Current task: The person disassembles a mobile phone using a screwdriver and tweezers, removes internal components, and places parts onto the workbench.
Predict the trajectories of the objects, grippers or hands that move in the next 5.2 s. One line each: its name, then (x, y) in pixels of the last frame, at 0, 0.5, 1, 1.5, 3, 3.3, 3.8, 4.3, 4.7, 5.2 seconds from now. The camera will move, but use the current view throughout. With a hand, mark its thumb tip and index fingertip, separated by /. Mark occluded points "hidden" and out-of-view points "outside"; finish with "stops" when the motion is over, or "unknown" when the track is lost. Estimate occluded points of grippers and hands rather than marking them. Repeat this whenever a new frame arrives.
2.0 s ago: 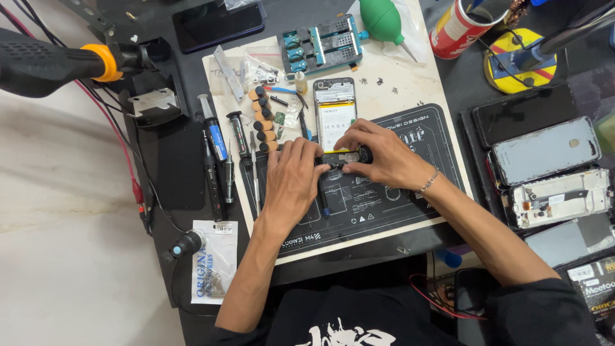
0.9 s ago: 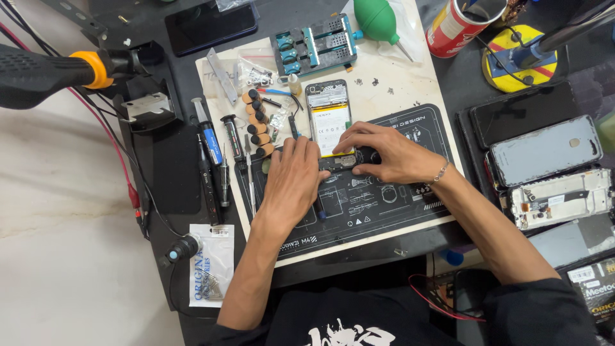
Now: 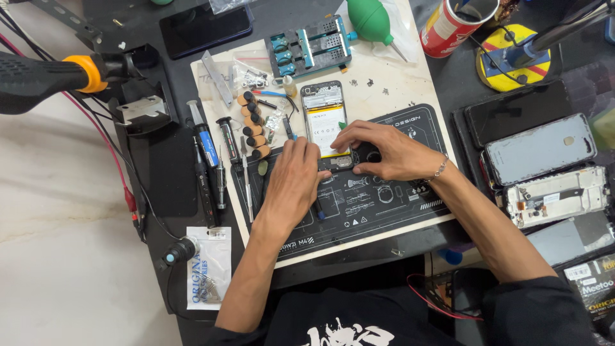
small black phone speaker module: (334, 163) (336, 164) (335, 164) (339, 163) (335, 154) (338, 154) (351, 159) (378, 157) (426, 155) (467, 178)
left hand: (329, 174)/(316, 155) (330, 174)/(315, 159) (327, 173)/(316, 160) (336, 172)/(331, 161) (325, 157)/(324, 150) (327, 150)/(327, 147) (348, 152)/(346, 139) (385, 168)/(382, 150) (441, 153)/(439, 146) (499, 166)/(492, 160)
right hand: (356, 176)/(335, 149) (355, 176)/(335, 149) (356, 176)/(335, 150) (355, 176)/(334, 149) (352, 155)/(351, 145) (359, 155)/(355, 152) (366, 176)/(356, 131) (395, 158)/(401, 141) (462, 166)/(462, 148) (509, 209)/(521, 187)

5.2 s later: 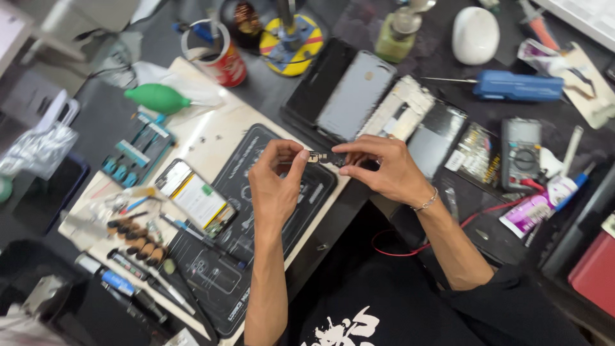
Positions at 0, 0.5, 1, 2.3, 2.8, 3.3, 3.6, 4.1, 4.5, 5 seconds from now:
opened phone with white and yellow battery: (195, 197) (195, 197) (195, 197) (195, 197) (195, 197) (195, 197) (195, 197) (195, 197) (195, 197) (203, 208)
small black phone speaker module: (322, 158) (398, 161) (407, 168) (406, 171) stops
left hand: (305, 151)/(300, 149) (391, 161)/(401, 145) (402, 160)/(411, 148) (404, 156)/(408, 147) (370, 145)/(369, 141) (250, 184)/(247, 188) (189, 225)/(188, 227) (158, 237)/(153, 232) (161, 237)/(158, 228) (162, 240)/(162, 233)
right hand: (343, 170)/(336, 150) (424, 172)/(427, 155) (431, 185)/(435, 158) (426, 187)/(434, 167) (428, 163)/(429, 158) (330, 170)/(335, 167) (261, 195)/(265, 190) (213, 219)/(186, 195) (217, 218)/(186, 194) (219, 213)/(188, 191)

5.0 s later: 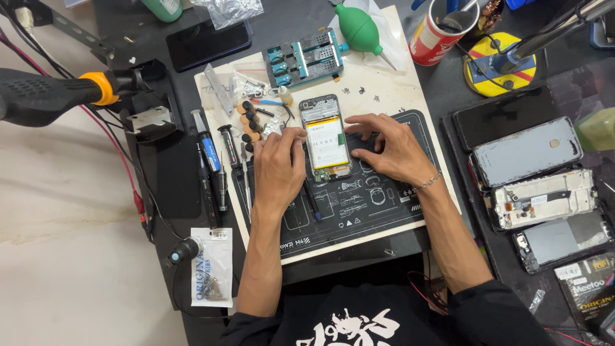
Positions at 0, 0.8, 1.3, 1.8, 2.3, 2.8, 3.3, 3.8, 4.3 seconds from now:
opened phone with white and yellow battery: (326, 138) (336, 154) stops
left hand: (298, 141)/(303, 136) (310, 147)/(312, 142) (309, 146)/(312, 140) (307, 147)/(312, 137) (304, 144)/(308, 139) (309, 146)/(313, 139) stops
right hand: (352, 156)/(347, 118) (357, 154)/(353, 128) (355, 152)/(353, 118) (357, 143)/(354, 116) (352, 132)/(344, 111) (358, 134)/(341, 111) stops

